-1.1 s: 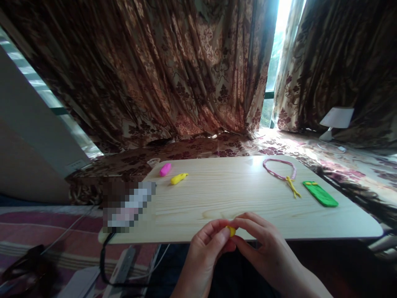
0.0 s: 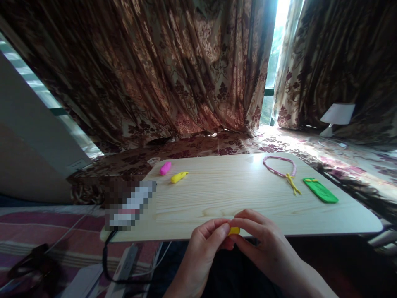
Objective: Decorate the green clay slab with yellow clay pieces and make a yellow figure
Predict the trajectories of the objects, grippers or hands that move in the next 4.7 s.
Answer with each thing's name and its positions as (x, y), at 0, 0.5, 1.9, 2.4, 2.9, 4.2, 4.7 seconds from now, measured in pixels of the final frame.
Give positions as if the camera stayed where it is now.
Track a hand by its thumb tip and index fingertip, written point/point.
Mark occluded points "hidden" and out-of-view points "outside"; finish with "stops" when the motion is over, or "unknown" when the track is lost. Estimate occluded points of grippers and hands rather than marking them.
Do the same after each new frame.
green clay slab with yellow dots: (321, 190) (321, 190) (321, 190) (321, 190) (315, 187) (238, 201) (238, 201)
small yellow clay ball: (234, 231) (236, 227) (274, 201) (360, 199) hidden (257, 178) (244, 207)
left hand: (228, 225)/(234, 223) (226, 225)/(231, 228) (194, 191)/(194, 190) (198, 176)/(197, 174) (267, 161)/(268, 161) (227, 186)/(230, 176) (241, 206)/(243, 204)
right hand: (235, 236)/(227, 231) (238, 235)/(231, 223) (281, 203)/(275, 199) (357, 183)/(342, 182) (320, 181)/(319, 180) (258, 182)/(253, 175) (250, 209)/(246, 202)

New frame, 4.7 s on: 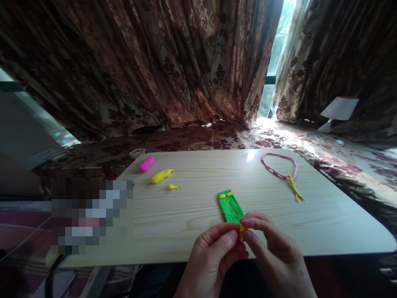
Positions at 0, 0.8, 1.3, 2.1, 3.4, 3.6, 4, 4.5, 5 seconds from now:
green clay slab with yellow dots: (231, 208) (231, 208) (231, 208) (231, 208) (221, 204) (220, 199) (216, 170) (221, 171) (219, 172)
small yellow clay ball: (241, 232) (235, 270) (235, 270) (234, 269) (200, 168) (199, 162) hidden hidden hidden
left hand: (236, 231)/(239, 226) (231, 264)/(236, 258) (234, 265)/(248, 268) (227, 267)/(233, 265) (198, 165)/(202, 165) (198, 159)/(202, 159) (209, 172)/(215, 173) (213, 193)/(222, 190) (211, 183)/(219, 180)
right hand: (248, 235)/(244, 226) (243, 282)/(235, 273) (245, 278)/(234, 274) (237, 276)/(228, 266) (231, 206)/(236, 206) (227, 197)/(229, 197) (229, 173)/(227, 176) (236, 186)/(230, 189) (227, 188)/(226, 187)

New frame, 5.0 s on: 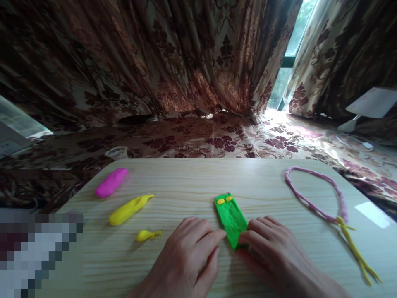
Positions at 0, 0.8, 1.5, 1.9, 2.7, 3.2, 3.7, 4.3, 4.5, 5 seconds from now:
green clay slab with yellow dots: (231, 220) (251, 223) stops
small yellow clay ball: hidden hidden hidden hidden hidden hidden (230, 268) (218, 261) (215, 259) (206, 254)
left hand: (215, 250)/(230, 241) (232, 223)/(239, 219) (236, 233)/(249, 224) (194, 208)/(246, 211) (187, 207)/(239, 208) (205, 213)/(261, 225) (207, 215)/(250, 216) (180, 205)/(228, 197) (185, 204)/(235, 198) (182, 204)/(227, 198)
right hand: (243, 252)/(241, 249) (248, 241)/(234, 235) (233, 256)/(228, 210) (216, 288)/(201, 247) outside/(193, 261) (209, 297)/(180, 282) (219, 276)/(202, 241) (198, 290)/(166, 276) (200, 249)/(190, 207) (203, 262)/(190, 225)

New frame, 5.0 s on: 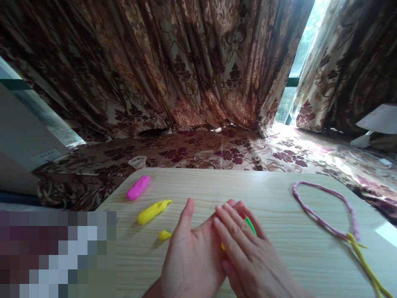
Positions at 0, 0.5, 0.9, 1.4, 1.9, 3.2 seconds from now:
left hand: (202, 205)/(239, 202) (203, 207)/(235, 201) (203, 209)/(240, 205) (209, 210)/(247, 208) (212, 209)/(248, 208) (225, 214)/(252, 221)
right hand: (220, 253)/(210, 222) (208, 292)/(195, 244) (208, 281)/(193, 244) (211, 270)/(202, 226) (226, 247)/(216, 212) (233, 223)/(222, 202)

